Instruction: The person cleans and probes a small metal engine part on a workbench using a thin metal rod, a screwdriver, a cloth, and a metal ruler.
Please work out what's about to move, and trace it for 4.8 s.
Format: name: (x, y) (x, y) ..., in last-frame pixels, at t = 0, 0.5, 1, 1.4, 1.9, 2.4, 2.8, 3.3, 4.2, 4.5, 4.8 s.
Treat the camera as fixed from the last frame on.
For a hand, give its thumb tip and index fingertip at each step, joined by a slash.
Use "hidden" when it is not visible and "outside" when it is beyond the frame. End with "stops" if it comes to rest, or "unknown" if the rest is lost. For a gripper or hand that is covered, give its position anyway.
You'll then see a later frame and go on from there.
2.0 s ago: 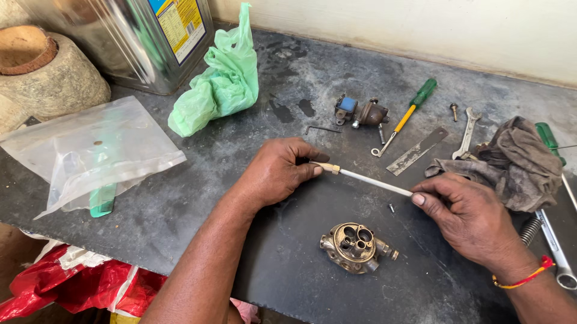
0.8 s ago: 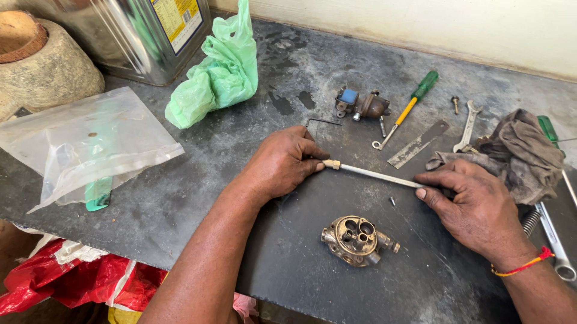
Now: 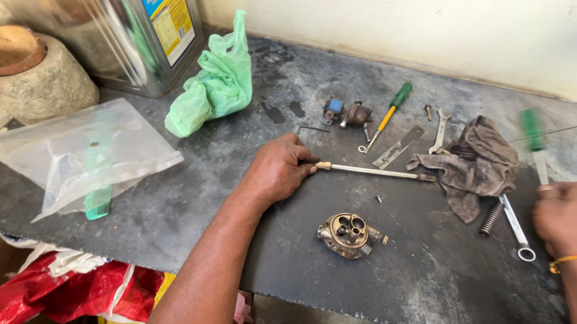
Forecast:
metal rod with brass end: (373, 172) (369, 164) (366, 164) (366, 164) (365, 164) (366, 162) (369, 153) stops
green-handled screwdriver with bare steel shaft: (539, 155) (443, 172) (427, 152) (479, 148) (424, 155) (399, 170) (378, 174) (370, 182) (376, 178) (370, 186) (375, 181)
dirty grey cloth: (475, 166) (475, 166) (475, 166) (475, 166) (477, 153) (505, 161) stops
bent wire linkage with brass fitting: (566, 129) (419, 176) (408, 167) (395, 174) (397, 151) (461, 140) stops
left hand: (316, 168)/(320, 157) (316, 167)/(318, 158) (315, 168)/(318, 158) (314, 168)/(316, 156) (314, 168)/(318, 157) (316, 169)/(319, 158) (327, 170)/(327, 162) (335, 176)/(334, 169) (335, 175)/(332, 170) (331, 175)/(332, 170) (329, 173)/(329, 170)
right hand: (544, 186)/(550, 189) (454, 227)/(456, 203) (459, 218)/(452, 194) (471, 187)/(478, 177) (448, 184)/(460, 174) (428, 218)/(428, 187) (402, 225)/(400, 192) (397, 228)/(391, 198) (409, 227)/(397, 196) (402, 235)/(389, 199) (410, 225)/(401, 210)

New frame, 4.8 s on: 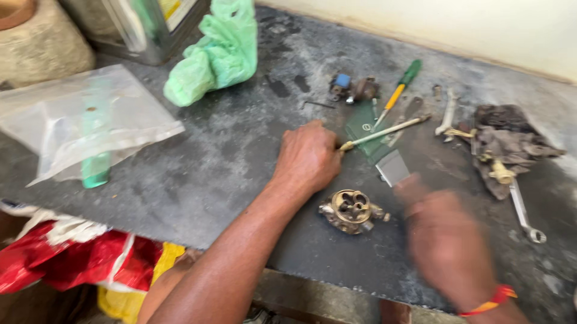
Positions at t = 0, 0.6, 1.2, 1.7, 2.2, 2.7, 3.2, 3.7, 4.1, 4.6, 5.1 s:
metal rod with brass end: (382, 133) (390, 111) (461, 144) (389, 140) (390, 139) (363, 151) (375, 148) (361, 149) (394, 138) (372, 143) (389, 108)
green-handled screwdriver with bare steel shaft: (386, 160) (480, 137) (507, 141) stops
left hand: (338, 151)/(337, 148) (337, 130)/(330, 124) (363, 144)/(364, 134) (329, 87)/(338, 92) (335, 83)/(350, 81) (303, 59)/(318, 70) (297, 57)/(322, 58) (334, 65)/(352, 72) (335, 57)/(374, 59) (344, 69)/(360, 80) (420, 155)/(478, 138)
right hand: (419, 206)/(411, 190) (484, 175)/(488, 153) (540, 165)/(555, 139) (429, 181)/(434, 170) (432, 183)/(432, 172) (400, 193)/(399, 200) (412, 188)/(397, 193) (394, 189)/(394, 205) (434, 187)/(419, 213) (392, 195)/(387, 209) (473, 157)/(447, 181)

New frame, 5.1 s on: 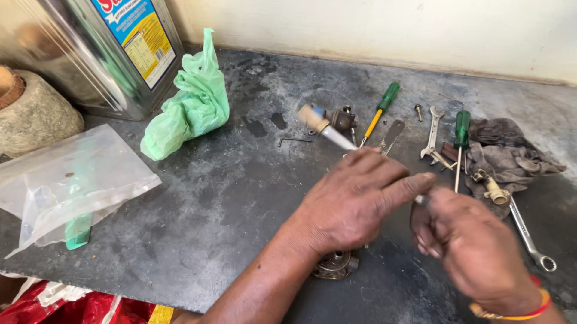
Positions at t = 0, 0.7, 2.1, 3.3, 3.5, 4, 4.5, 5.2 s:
metal rod with brass end: (350, 148) (326, 106) (298, 96) (277, 85) (266, 83) (268, 127) (357, 159) (325, 135)
green-handled screwdriver with bare steel shaft: (459, 162) (478, 175) (358, 183) (437, 146) (347, 177) (482, 159) (464, 162) (464, 162)
left hand: (385, 192)/(437, 172) (289, 69)/(333, 89) (256, 54)/(299, 69) (217, 37)/(265, 64) (206, 34)/(266, 63) (201, 82)/(230, 79) (302, 91)/(328, 103) (281, 58)/(333, 95)
right hand: (440, 189)/(420, 215) (485, 196)/(483, 173) (412, 243)/(405, 208) (416, 238)/(415, 198) (438, 227)/(438, 188) (493, 186)/(497, 169) (398, 199)/(373, 222) (384, 210)/(389, 200)

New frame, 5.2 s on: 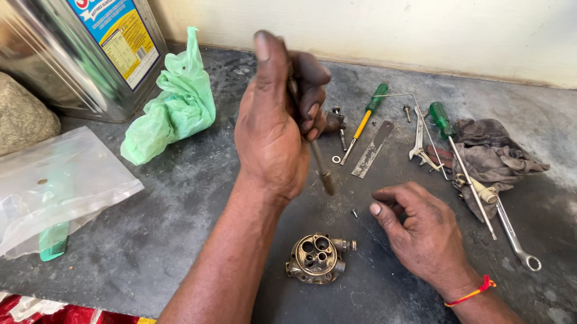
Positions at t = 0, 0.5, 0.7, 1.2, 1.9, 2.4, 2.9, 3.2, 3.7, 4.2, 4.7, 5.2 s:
metal rod with brass end: (308, 131) (317, 124) (321, 125) (318, 126) (325, 124) (336, 133) (319, 142) (296, 121) (319, 148) stops
green-handled screwdriver with yellow sleeve: (363, 122) (363, 122) (363, 122) (363, 122) (392, 124) (346, 201) (407, 167) (402, 169) (423, 161) stops
flat metal ruler: (373, 149) (373, 149) (373, 149) (373, 149) (397, 165) (392, 165) stops
left hand: (257, 45)/(316, 87) (316, 70)/(339, 62) (329, 93)/(332, 86) (332, 102)/(327, 86) (340, 123)/(321, 114) (351, 133)/(329, 122) (334, 136)/(313, 130) (295, 105)/(292, 95) (293, 120)/(297, 117) (293, 118)/(288, 127) (284, 117)/(289, 104) (282, 117)/(289, 103)
right hand: (372, 207)/(377, 196) (368, 214)/(373, 204) (368, 215)/(373, 205) (384, 149)/(381, 141) (394, 116)/(391, 115) (354, 219)/(350, 184) (411, 206)/(433, 168) (405, 188)/(407, 158) (384, 209)/(371, 201) (382, 209)/(381, 197) (379, 208)/(376, 198) (388, 198)/(375, 206)

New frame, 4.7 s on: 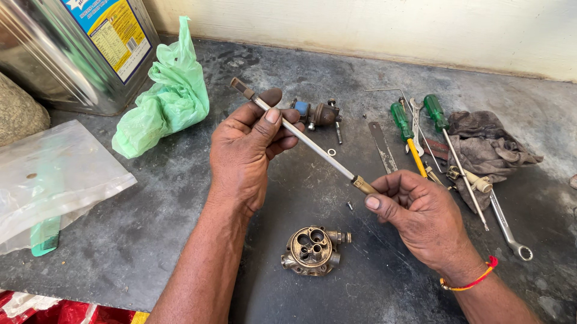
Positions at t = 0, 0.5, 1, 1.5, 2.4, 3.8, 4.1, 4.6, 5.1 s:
metal rod with brass end: (308, 141) (309, 141) (308, 141) (285, 120) (274, 132) (243, 131) (244, 126) (271, 105) (292, 147)
green-handled screwdriver with bare steel shaft: (453, 153) (453, 153) (453, 153) (453, 153) (463, 134) (374, 223) (373, 226) (404, 221) (455, 192)
left hand: (274, 109)/(279, 96) (272, 109)/(279, 95) (273, 112)/(279, 98) (301, 128)/(308, 126) (269, 123)/(286, 124) (226, 123)/(251, 124) (228, 118)/(254, 122) (270, 107)/(299, 116) (322, 166)/(320, 136)
right hand: (369, 200)/(367, 191) (379, 190)/(366, 199) (365, 201)/(367, 186) (412, 173)/(419, 165) (475, 164)/(466, 151) (342, 212)/(333, 183) (343, 213)/(338, 197) (369, 196)/(364, 190) (408, 190)/(406, 176)

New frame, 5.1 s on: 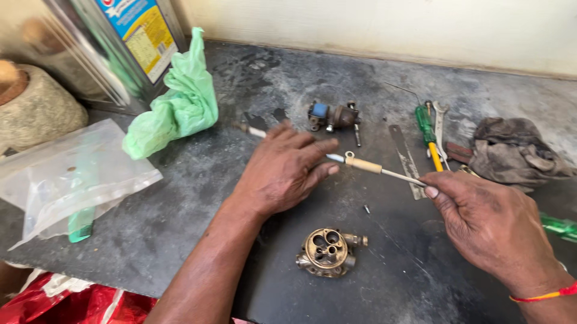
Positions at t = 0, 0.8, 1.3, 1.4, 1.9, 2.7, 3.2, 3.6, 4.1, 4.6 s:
metal rod with brass end: (311, 149) (319, 166) (325, 165) (324, 165) (327, 166) (328, 168) (327, 175) (324, 168) stops
green-handled screwdriver with bare steel shaft: (478, 200) (495, 215) (500, 208) (501, 208) (507, 208) (514, 210) (510, 213) (501, 191) stops
left hand: (340, 169)/(340, 139) (360, 188)/(354, 172) (363, 180)/(353, 169) (364, 179)/(352, 171) (367, 179)/(353, 170) (365, 178)/(351, 171) (362, 183)/(351, 174) (361, 175)/(352, 169) stops
right hand: (430, 196)/(428, 182) (381, 192)/(387, 179) (383, 185)/(391, 175) (383, 185)/(391, 176) (383, 185)/(394, 176) (381, 186)/(395, 179) (380, 183)/(393, 177) (376, 177)/(397, 175) (373, 174)/(393, 171) (372, 173)/(391, 171)

